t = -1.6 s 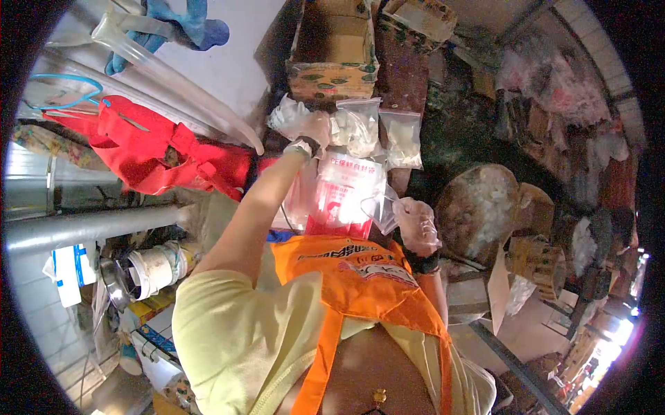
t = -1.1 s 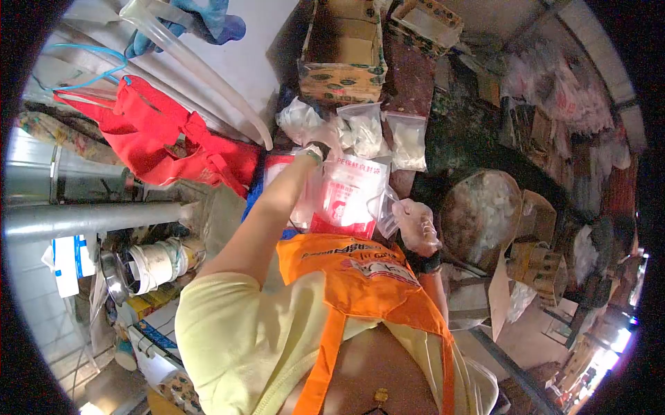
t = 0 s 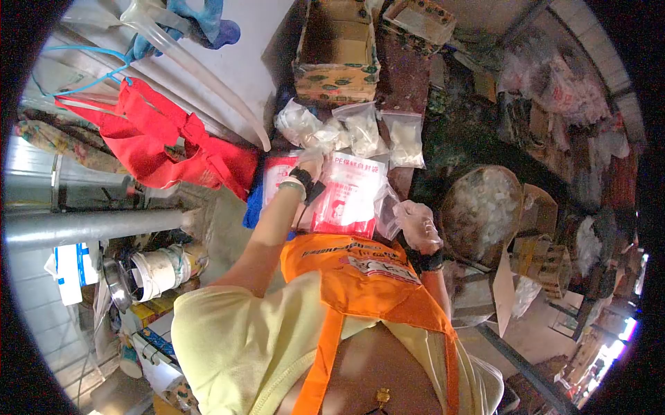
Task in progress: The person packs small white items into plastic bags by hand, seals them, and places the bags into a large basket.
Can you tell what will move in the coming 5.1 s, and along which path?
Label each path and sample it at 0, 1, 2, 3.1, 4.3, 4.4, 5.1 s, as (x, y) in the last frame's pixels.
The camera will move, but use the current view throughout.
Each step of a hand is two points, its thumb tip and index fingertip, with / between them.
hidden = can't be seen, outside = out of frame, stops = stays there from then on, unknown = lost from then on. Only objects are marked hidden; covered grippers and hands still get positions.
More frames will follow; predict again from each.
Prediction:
small zip bag of white pieces: (329, 138) (369, 209) (364, 213) (401, 214) (384, 226) (383, 229) (374, 225)
clear zip bag with red seal line: (388, 212) (408, 198) (356, 181) (365, 174) (373, 203) (373, 206) (372, 201)
left hand: (326, 159)/(323, 160) (351, 207)/(361, 192) (338, 179)/(334, 169) (367, 179)/(363, 175) (374, 208)/(367, 200) (364, 212)/(357, 205) (367, 192)/(365, 187)
right hand: (399, 209)/(399, 213) (417, 206)/(417, 199) (367, 201)/(377, 197) (405, 215)/(397, 209) (377, 216)/(381, 200) (374, 217)/(379, 192) (370, 216)/(383, 205)

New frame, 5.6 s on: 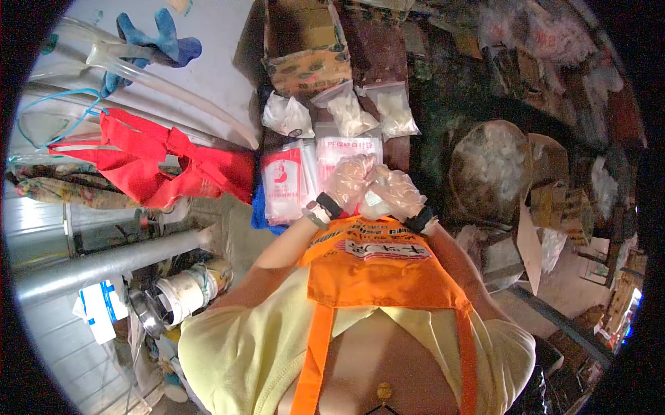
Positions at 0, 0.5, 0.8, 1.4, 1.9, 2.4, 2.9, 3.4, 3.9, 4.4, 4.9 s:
small zip bag of white pieces: (374, 199) (381, 200) hidden hidden hidden (377, 197) (372, 187) (367, 193) (368, 203) (370, 187) (380, 182)
clear zip bag with red seal line: (369, 178) (376, 184) (375, 188) (386, 159) (381, 175) (376, 188) (373, 181) (366, 182) (368, 194) (372, 185) (379, 177)
left hand: (371, 177)/(373, 168) (381, 178)/(381, 170) (383, 188)/(387, 178) (386, 175)/(385, 169) (376, 179)/(383, 165) (379, 183)/(388, 175) (363, 197)/(360, 162) (352, 203)/(349, 183) (345, 211)/(344, 209) (359, 192)/(365, 184) (367, 209)/(361, 186)
right hand: (373, 193)/(374, 182) (375, 184)/(365, 167) (371, 199)/(363, 192) (374, 191)/(371, 171) (388, 187)/(387, 176) (378, 181)/(382, 170) (374, 174)/(377, 167) (367, 201)/(374, 195) (377, 213)/(377, 203) (379, 191)/(380, 179) (389, 179)/(395, 167)

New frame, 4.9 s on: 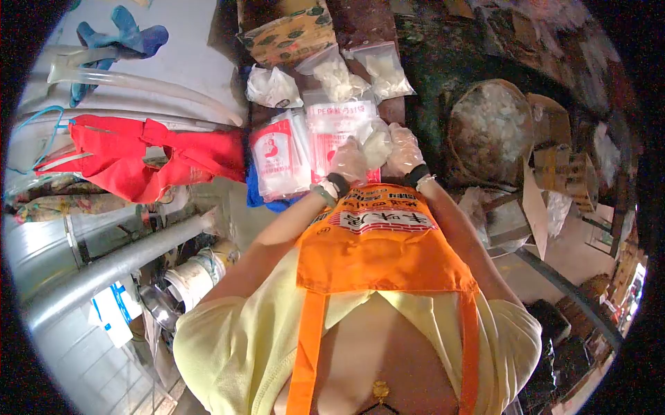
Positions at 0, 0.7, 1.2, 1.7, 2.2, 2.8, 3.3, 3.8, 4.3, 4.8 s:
small zip bag of white pieces: (375, 146) (370, 137) (370, 141) (369, 148) (370, 148) (366, 141) (368, 159) (362, 147) (364, 134) (363, 134)
clear zip bag with red seal line: (374, 141) (374, 131) (370, 141) (369, 149) (370, 149) (367, 144) (368, 157) (360, 137) (362, 126) (362, 123)
left hand: (364, 176)/(356, 153) (359, 136)/(354, 132) (356, 156)/(349, 148) (355, 156)/(351, 159) (347, 162)/(347, 159) (341, 159)/(335, 156) (343, 150)/(335, 156) (357, 139)/(360, 127) (367, 141)/(370, 125) (363, 141)/(364, 134)
right hand: (385, 143)/(390, 130) (395, 127)/(396, 119) (390, 138)/(391, 142) (392, 145)/(391, 144) (390, 142)/(395, 143) (394, 143)/(392, 137) (400, 146)/(397, 146) (383, 122)/(383, 122) (361, 143)/(363, 138) (368, 151)/(368, 146)

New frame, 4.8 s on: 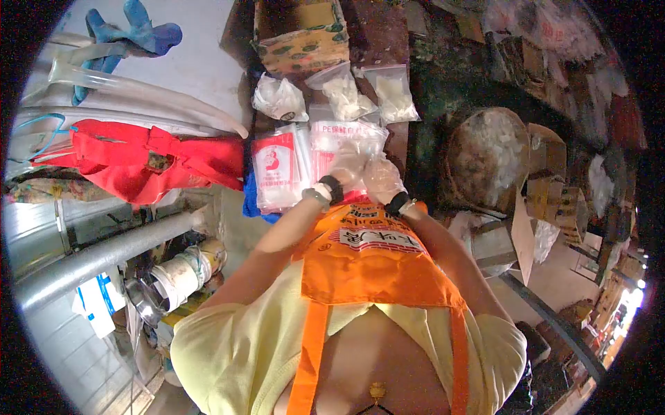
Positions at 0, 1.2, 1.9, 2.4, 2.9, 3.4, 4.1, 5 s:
small zip bag of white pieces: (366, 156) (376, 153) (354, 153) (358, 172) (346, 193) (357, 187) (359, 188) (372, 203)
clear zip bag with red seal line: (366, 145) (369, 136) (355, 143) (359, 166) (346, 193) (358, 188) (359, 188) (373, 203)
left hand: (364, 163)/(366, 155) (353, 132)/(373, 127) (355, 175)/(364, 158) (358, 210)/(355, 166) (335, 214)/(334, 177) (328, 194)/(339, 188) (338, 193)/(344, 185) (348, 216)/(355, 208)
right hand: (369, 174)/(369, 169) (372, 188)/(393, 143) (443, 167)/(447, 136) (403, 159)/(406, 157) (372, 200)/(370, 189) (399, 197)/(399, 186) (389, 198)/(385, 186) (407, 208)/(404, 205)

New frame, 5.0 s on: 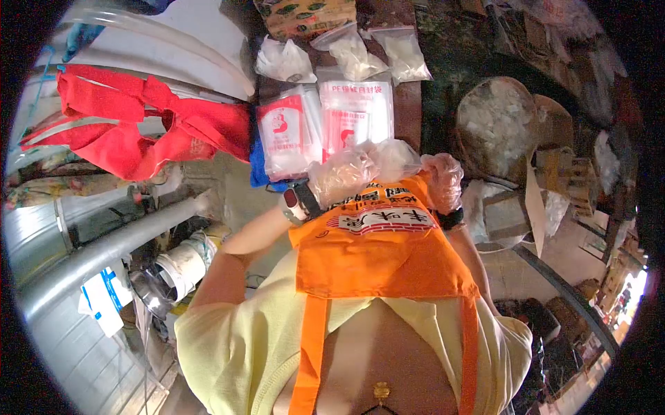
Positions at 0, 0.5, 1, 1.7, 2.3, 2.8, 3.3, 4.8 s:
small zip bag of white pieces: (394, 160) (396, 153) (392, 148) (389, 150) (389, 119) (393, 99) (403, 82) (395, 50)
clear zip bag with red seal line: (395, 160) (398, 153) (393, 147) (392, 150) (393, 121) (398, 106) (410, 88) (393, 61)
left hand: (368, 174)/(376, 165) (380, 160)/(380, 153) (382, 150)/(380, 129) (379, 154)/(387, 140) (367, 130)/(373, 125) (373, 120)/(372, 107) (375, 107)/(373, 88) (383, 118)/(386, 110)
right hand: (430, 165)/(427, 162) (425, 164)/(421, 157) (406, 149)/(399, 143) (399, 156)/(394, 143) (410, 125)/(400, 113) (421, 131)/(423, 103) (430, 134)/(439, 95) (400, 132)/(423, 89)

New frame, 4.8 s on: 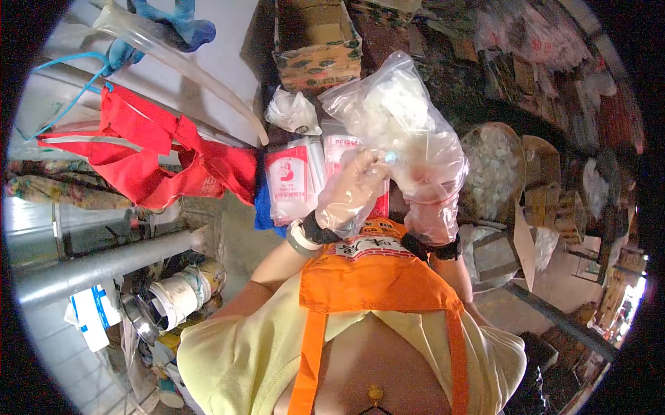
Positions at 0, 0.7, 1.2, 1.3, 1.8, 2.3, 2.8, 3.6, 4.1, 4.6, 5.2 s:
small zip bag of white pieces: (397, 116) (405, 125) (357, 131) (360, 133) (368, 156) (374, 181) (373, 187) (383, 183) (379, 184) (387, 193) (395, 194)
clear zip bag with red seal line: (395, 127) (407, 133) (360, 139) (363, 140) (371, 156) (376, 181) (375, 187) (386, 183) (382, 184) (390, 192) (397, 194)
left hand: (384, 176)/(387, 169) (386, 161)/(398, 160) (367, 160)/(382, 152) (372, 164)/(384, 155) (337, 191)/(329, 163) (364, 187)/(368, 172) (380, 200)/(391, 191) (372, 187)/(374, 173) (359, 180)/(366, 169) (356, 190)/(361, 180) (367, 199)/(373, 190)
right hand: (397, 187)/(418, 150) (405, 183)/(419, 153) (431, 161)/(423, 149) (423, 162)/(416, 149) (403, 149)/(401, 143) (383, 187)/(379, 175) (378, 202)/(367, 190) (409, 191)/(409, 185) (410, 194)/(406, 188) (423, 195)/(419, 192) (429, 193)/(425, 189)

